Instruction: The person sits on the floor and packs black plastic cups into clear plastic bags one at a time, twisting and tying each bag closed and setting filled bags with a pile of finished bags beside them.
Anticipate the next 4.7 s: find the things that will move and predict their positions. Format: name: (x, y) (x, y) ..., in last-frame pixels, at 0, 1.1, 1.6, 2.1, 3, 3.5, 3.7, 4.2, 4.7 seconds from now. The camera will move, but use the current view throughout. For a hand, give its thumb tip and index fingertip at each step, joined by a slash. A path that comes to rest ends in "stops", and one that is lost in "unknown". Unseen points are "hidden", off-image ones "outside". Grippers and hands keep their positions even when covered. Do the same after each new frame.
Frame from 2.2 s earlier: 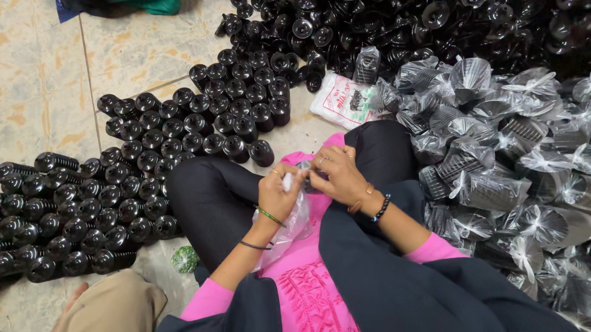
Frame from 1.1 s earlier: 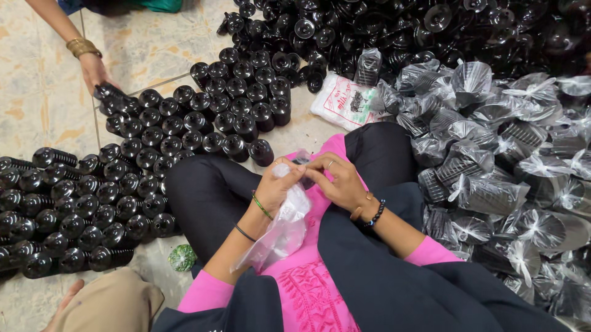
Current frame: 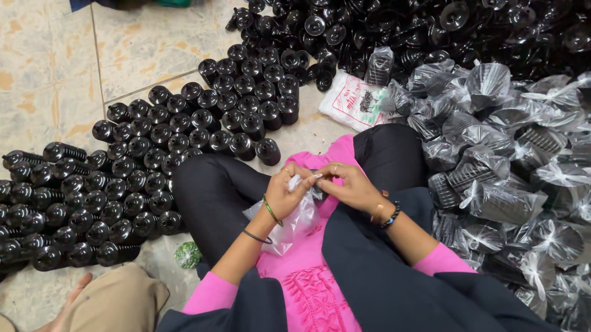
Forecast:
bunch of clear plastic bags: (288, 219) (285, 225) (281, 229) (247, 188) (288, 190) (288, 200) (289, 205) (285, 219) (273, 223)
bagged stack of black cups: (316, 188) (315, 185) (326, 168) (543, 197) hidden hidden hidden hidden hidden
stack of black plastic cups: (268, 151) (268, 151) (268, 151) (272, 150) (298, 140) stops
left hand: (314, 179)/(306, 178) (304, 174)/(302, 178) (304, 178)/(297, 178) (281, 159)/(259, 144) (292, 153)/(289, 144) (295, 155)/(294, 160) (301, 163)/(299, 164) (300, 183)/(305, 184) (290, 205)/(294, 204)
right hand: (321, 185)/(316, 178) (316, 179)/(315, 173) (342, 165)/(343, 164) (553, 163)/(565, 160) (303, 155)/(302, 156) (314, 158)/(313, 159) (320, 152)/(318, 157) (322, 159)/(320, 167) (320, 157)/(322, 171)

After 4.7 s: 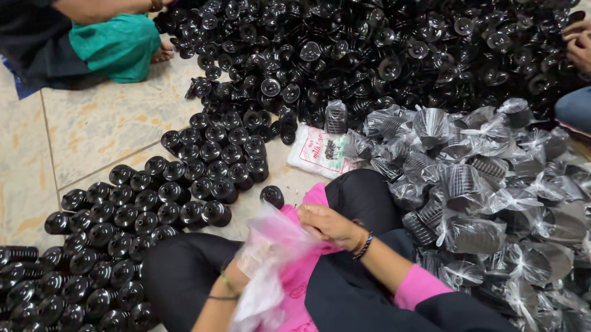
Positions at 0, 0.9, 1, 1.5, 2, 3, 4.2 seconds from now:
bunch of clear plastic bags: (260, 286) (285, 233) (282, 233) (262, 253) (279, 267) (285, 285) (285, 269)
stack of black plastic cups: (272, 197) (276, 201) (277, 203) (281, 225) (284, 227) (284, 227) (286, 231)
clear plastic bag: (288, 235) (273, 198) (274, 200) (281, 214) (287, 222) (286, 224) (288, 227)
left hand: (276, 262)/(279, 260) (268, 198)/(265, 198) (264, 198)/(263, 198) (263, 193)/(267, 191) (276, 203)/(285, 210) (286, 231)/(280, 234) (285, 228)/(278, 231)
right hand: (298, 211)/(302, 224) (278, 187)/(280, 199) (278, 190)/(277, 197) (288, 183)/(288, 186) (306, 234)/(301, 228) (295, 232)/(299, 227) (292, 231)/(294, 224)

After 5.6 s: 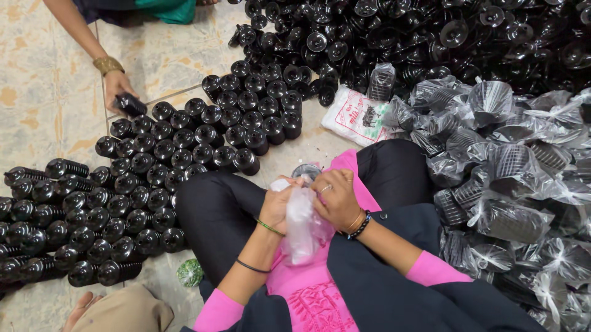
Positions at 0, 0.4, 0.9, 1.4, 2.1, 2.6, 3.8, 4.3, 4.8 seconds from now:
bunch of clear plastic bags: (300, 223) (301, 229) (296, 225) (294, 241) (295, 219) (302, 223) (285, 215) (289, 222) (299, 186)
stack of black plastic cups: (307, 175) (296, 174) (313, 178) (328, 204) (318, 178) (319, 193) hidden hidden hidden
stack of black plastic cups: (292, 125) (292, 125) (292, 125) (292, 125) (292, 125) (292, 125) (292, 125) (296, 133) (312, 150)
clear plastic bag: (307, 176) (298, 176) (312, 176) (326, 200) (317, 179) (318, 190) hidden hidden hidden
left hand: (302, 183)/(298, 184) (297, 182)/(294, 185) (297, 180)/(291, 184) (319, 195)/(315, 193) (309, 182)/(307, 181) (316, 186)/(311, 185) (285, 164)/(295, 175) (279, 169)/(283, 184) (298, 150)/(292, 160)
right hand: (309, 196)/(312, 188) (315, 183)/(314, 175) (333, 171)/(338, 172) (326, 185)/(327, 180) (321, 191)/(324, 187) (323, 184)/(322, 182) (502, 151)/(510, 136) (294, 140)/(290, 122) (306, 172)/(307, 158)

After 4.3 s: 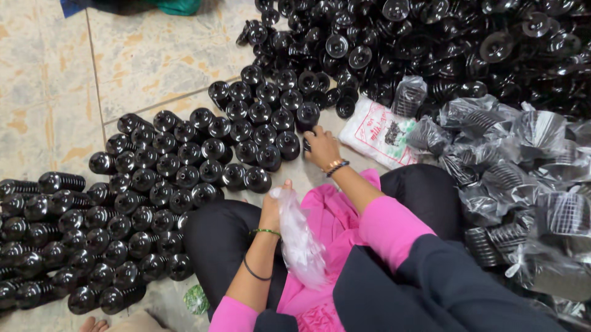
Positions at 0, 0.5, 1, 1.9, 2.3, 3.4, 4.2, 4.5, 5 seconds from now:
bunch of clear plastic bags: (299, 238) (314, 209) (318, 225) (270, 265) (320, 203) (288, 226) (309, 250) (310, 247) (277, 247)
stack of black plastic cups: (308, 145) (328, 169) (328, 169) (328, 169) (327, 170) (323, 171) (339, 240) (329, 209) (328, 219)
clear plastic bag: hidden hidden hidden (325, 229) (325, 171) (324, 174) (333, 220) (325, 201) (326, 212)
left hand: (289, 182)/(293, 197) (314, 171)/(306, 179) (313, 188)/(310, 185) (303, 222)/(301, 221) (317, 165)/(315, 167) (305, 180)/(303, 184) (328, 202)/(317, 203) (322, 199)/(315, 202) (324, 215)/(326, 210)
right hand: (305, 152)/(302, 132) (321, 193)/(322, 177) (331, 183)/(328, 187) (346, 207)/(346, 208) (332, 151)/(334, 156) (356, 181)/(358, 179) (332, 212)/(327, 201) (335, 210)/(337, 206) (334, 207)/(335, 207)

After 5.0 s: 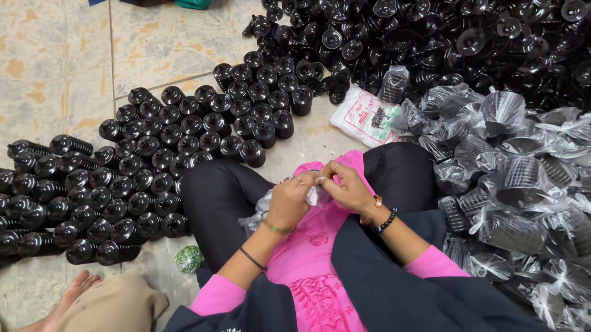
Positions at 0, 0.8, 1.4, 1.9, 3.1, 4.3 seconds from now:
bunch of clear plastic bags: (266, 212) (292, 221) (294, 224) (291, 218) (290, 214) (298, 206)
stack of black plastic cups: (314, 183) (313, 170) (322, 201) (313, 179) (308, 166) hidden
clear plastic bag: (314, 184) (313, 170) (318, 195) (312, 181) (308, 167) hidden
left hand: (312, 186)/(314, 180) (305, 173)/(298, 177) (316, 187)/(308, 185) (308, 180)/(301, 181) (301, 169)/(294, 172) (297, 165)/(298, 169)
right hand: (322, 181)/(323, 181) (329, 168)/(330, 169) (320, 179)/(318, 175) (315, 186)/(317, 180) (327, 170)/(331, 169) (291, 106)/(299, 84)

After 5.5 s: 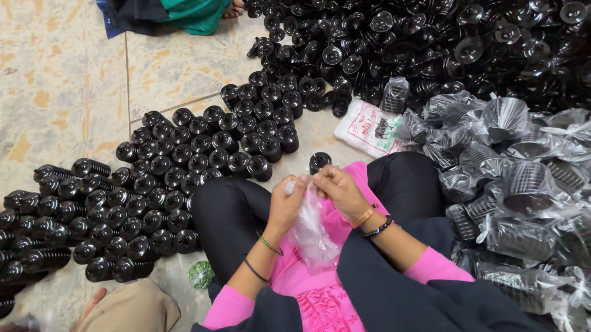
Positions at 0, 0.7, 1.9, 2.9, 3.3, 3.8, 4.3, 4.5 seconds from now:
bunch of clear plastic bags: (311, 226) (284, 240) (286, 213) (299, 243) (301, 238) (308, 241) (308, 231) (304, 239)
stack of black plastic cups: (320, 163) (320, 163) (321, 177) (330, 218) (327, 187) (332, 211) (329, 203) (325, 187)
clear plastic bag: hidden (323, 200) (323, 173) (328, 208) (325, 186) (329, 206) (328, 200) (324, 186)
left hand: (307, 177)/(309, 186) (308, 192)/(308, 195) (304, 172)/(304, 173) (323, 192)/(312, 195) (316, 188)/(312, 191) (323, 195)/(317, 197) stops
right hand: (318, 178)/(316, 182) (336, 182)/(338, 185) (342, 172)/(343, 168) (326, 202)/(321, 187) (326, 200)/(327, 195) (327, 194)/(329, 193) stops

